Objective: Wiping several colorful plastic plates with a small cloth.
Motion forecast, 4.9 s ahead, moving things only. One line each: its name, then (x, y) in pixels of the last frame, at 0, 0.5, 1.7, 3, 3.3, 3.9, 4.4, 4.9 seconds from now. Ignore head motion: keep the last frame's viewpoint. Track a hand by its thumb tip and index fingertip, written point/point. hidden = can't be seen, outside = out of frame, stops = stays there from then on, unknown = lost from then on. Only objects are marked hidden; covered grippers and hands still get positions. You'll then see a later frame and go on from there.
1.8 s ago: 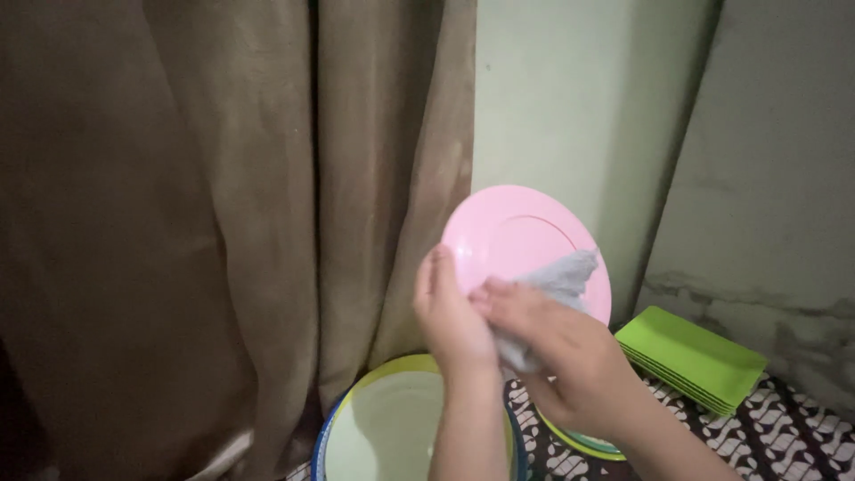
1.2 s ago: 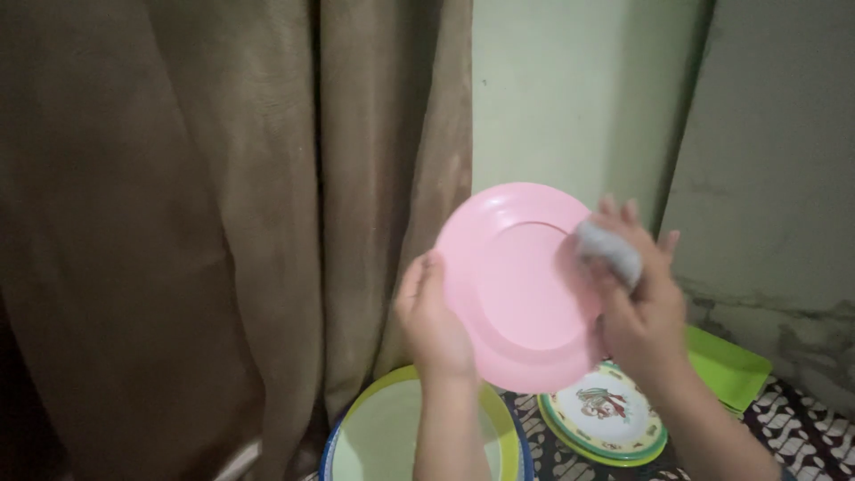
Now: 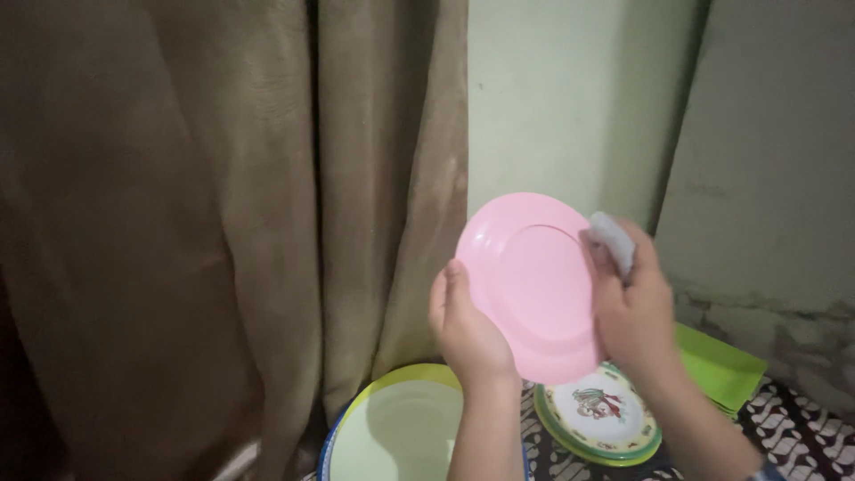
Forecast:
pink plastic plate: (534, 286) (556, 264) (569, 270) (595, 341) (581, 330) (544, 300) (548, 322) (610, 416)
small pink and gray cloth: (612, 243) (609, 279) (684, 217) (608, 233) (656, 231) (542, 363) (669, 321) (677, 363)
left hand: (461, 257)/(474, 249) (467, 284)/(477, 266) (479, 263)/(455, 221) (531, 261)/(561, 256) (517, 257)/(551, 246) (456, 259)/(492, 253) (444, 259)/(476, 257) (505, 339)/(520, 362)
right hand: (594, 251)/(605, 219) (547, 316)/(547, 258) (646, 254)/(664, 208) (595, 250)/(607, 244) (650, 244)/(679, 207) (553, 377)/(519, 346) (642, 238)/(635, 241) (621, 333)/(598, 332)

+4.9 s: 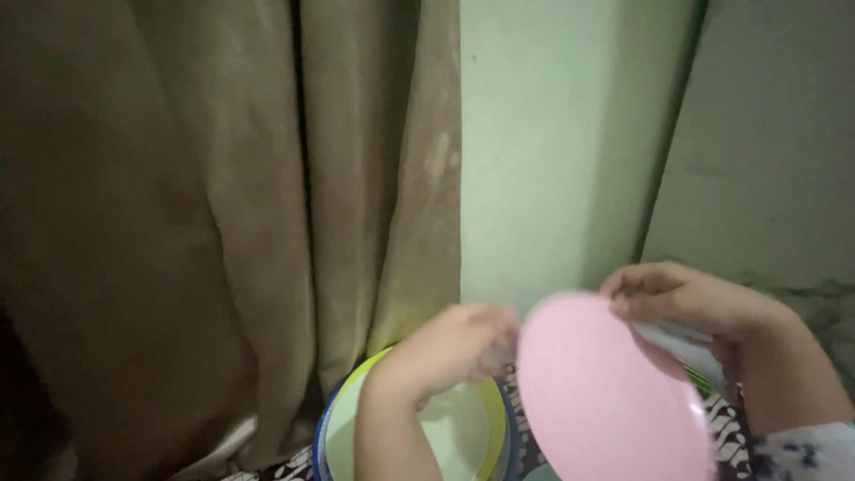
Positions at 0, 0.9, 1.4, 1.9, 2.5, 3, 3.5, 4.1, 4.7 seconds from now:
pink plastic plate: (612, 395) outside outside stops
pale green plastic plate: (422, 429) (422, 429) (422, 429) (422, 429) (422, 429) (422, 429) (386, 419) (349, 431) (429, 329)
small pink and gray cloth: (681, 345) (628, 425) (616, 435) (580, 412) (566, 409) (557, 398) (541, 389) (569, 397) (569, 287)
left hand: (505, 320)/(521, 343) (555, 388)/(516, 452) (496, 348)/(469, 389) (375, 341)/(355, 375) (375, 333)/(360, 359) (373, 331)/(358, 354) (376, 333)/(363, 354) (387, 377)/(371, 369) (422, 267)/(426, 263)
right hand: (625, 315)/(601, 314) (592, 442)/(574, 442) (564, 456)/(563, 447) (511, 388)/(507, 382) (506, 389)/(495, 380) (481, 364)/(492, 390) (482, 338)/(470, 356) (505, 328)/(491, 346) (586, 274)/(579, 226)

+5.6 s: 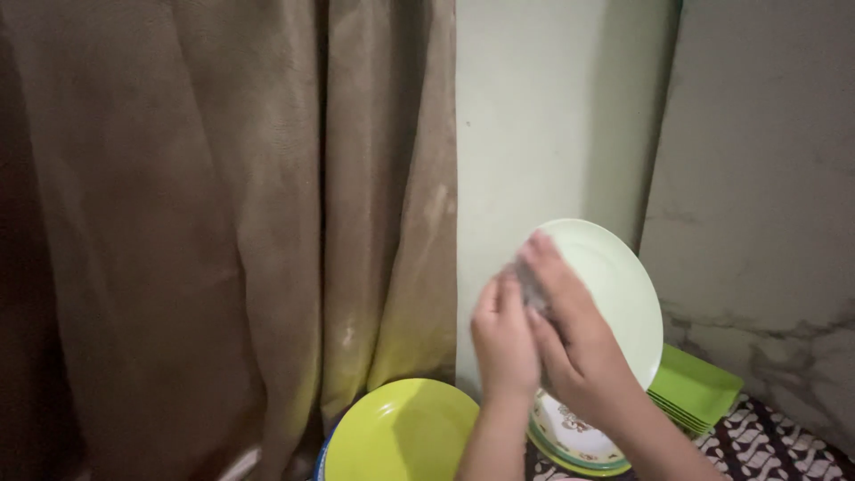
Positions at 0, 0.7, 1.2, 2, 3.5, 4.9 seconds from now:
pale green plastic plate: (590, 310) (592, 313) (530, 327) (539, 329) (541, 325) (531, 350)
small pink and gray cloth: (530, 282) (547, 244) (540, 270) (550, 267) (525, 268) (577, 252)
left hand: (508, 278)/(530, 272) (530, 266)/(551, 292) (468, 274)/(491, 282) (463, 269)/(487, 284) (504, 277)/(523, 279) (480, 281)/(501, 314)
right hand: (537, 312)/(528, 244) (541, 286)/(542, 226) (541, 293)/(538, 245) (551, 297)/(537, 255) (516, 348)/(514, 262) (562, 272)/(580, 214)

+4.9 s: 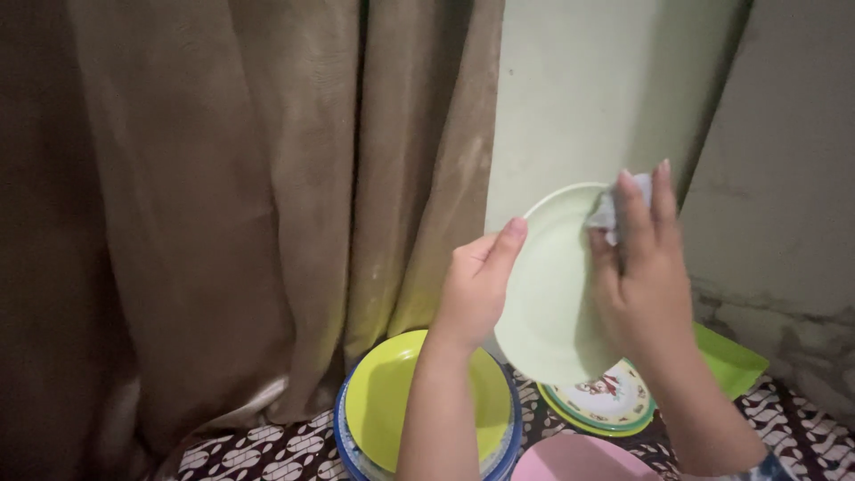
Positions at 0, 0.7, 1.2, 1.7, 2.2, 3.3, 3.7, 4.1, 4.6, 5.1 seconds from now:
pale green plastic plate: (572, 283) (577, 297) (528, 231) (606, 232) (533, 220) (553, 266) (517, 267) (515, 273) (541, 287) (534, 285)
small pink and gray cloth: (617, 208) (586, 214) (566, 244) (555, 253) (565, 258) (651, 267) (601, 285) (595, 288) (633, 320) (656, 335)
left hand: (512, 229)/(530, 265) (536, 233)/(555, 241) (457, 225)/(489, 210) (530, 229)/(546, 212) (443, 213)/(465, 204) (455, 232)/(492, 229) (448, 226)/(465, 227) (462, 227)/(465, 218) (501, 231)/(501, 226) (494, 229)/(496, 221)
right hand: (598, 228)/(626, 168) (574, 243)/(589, 181) (552, 270)/(571, 213) (555, 299)/(562, 203) (585, 274)/(552, 219) (628, 278)/(619, 244) (627, 297)/(620, 256) (625, 274)/(614, 262) (646, 292)/(630, 280) (652, 303)/(651, 332)

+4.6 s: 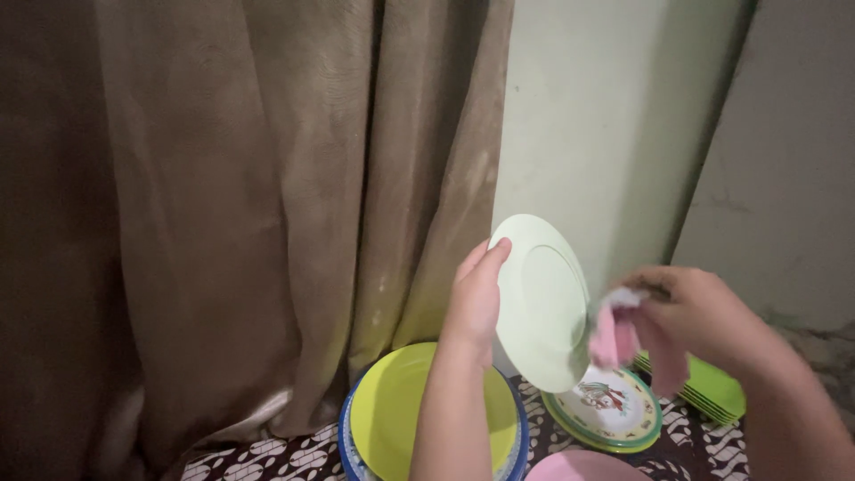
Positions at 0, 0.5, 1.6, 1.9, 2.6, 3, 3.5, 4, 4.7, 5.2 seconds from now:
pale green plastic plate: (541, 303) (534, 301) (591, 327) (600, 317) (583, 316) (574, 310) (595, 321) (563, 310) (517, 266) (526, 304)
small pink and gray cloth: (632, 335) (655, 351) (638, 218) (665, 225) (630, 226) (622, 227) (634, 236) (586, 228) (514, 290) (590, 228)
left hand: (501, 248)/(501, 242) (494, 246)/(496, 238) (583, 253)/(600, 291) (579, 252)/(602, 291) (562, 244)/(587, 297) (536, 239)/(568, 267) (566, 247)/(594, 263) (534, 242)/(560, 275) (417, 234)/(443, 240) (452, 244)/(473, 249)
right hand: (644, 308)/(628, 296) (651, 319)/(650, 348) (617, 257)/(626, 211) (656, 249)/(640, 229) (623, 247)/(612, 221) (608, 265)/(596, 238) (639, 251)/(632, 242) (565, 269)/(578, 230) (520, 357)/(530, 339) (589, 273)/(580, 248)

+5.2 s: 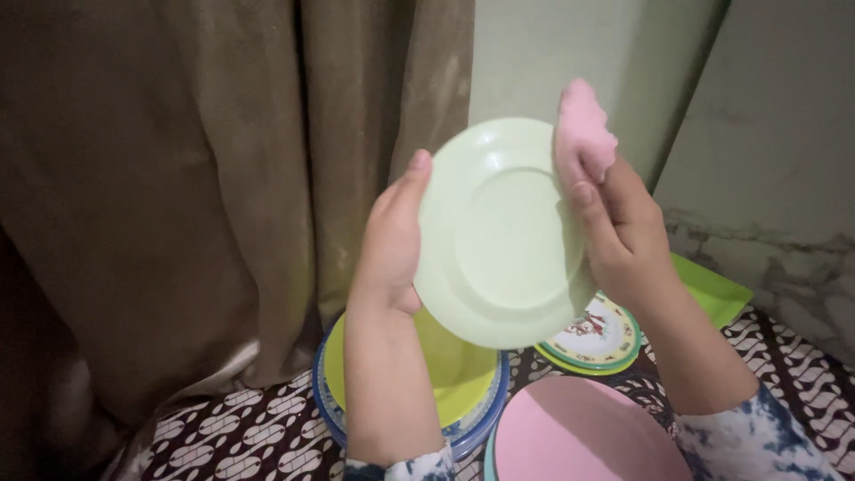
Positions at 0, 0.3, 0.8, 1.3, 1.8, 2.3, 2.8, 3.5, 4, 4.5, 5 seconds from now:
pale green plastic plate: (506, 232) (523, 248) (519, 155) (531, 157) (543, 159) (586, 195) (629, 211) (585, 216) (593, 218) (579, 280) (613, 241)
small pink and gray cloth: (584, 135) (582, 141) (601, 124) (598, 118) (509, 181) (669, 114) (613, 151) (647, 131) (692, 114) (610, 151) (701, 145)
left hand: (415, 163)/(444, 171) (469, 164)/(504, 176) (431, 142)/(454, 135) (551, 180)/(580, 171) (433, 153)/(481, 145) (518, 156)/(561, 173) (552, 167)/(587, 209) (558, 160)/(571, 231) (553, 163)/(559, 231) (578, 197)/(594, 230) (611, 193)/(622, 216)
right hand: (581, 191)/(571, 162) (571, 199)/(570, 157) (579, 188)/(578, 143) (577, 212)/(557, 164) (502, 270)/(501, 226) (649, 147)/(644, 124) (580, 222)/(571, 208) (606, 219)/(619, 155) (661, 166)/(671, 111) (598, 218)/(611, 152) (699, 152)/(665, 146)

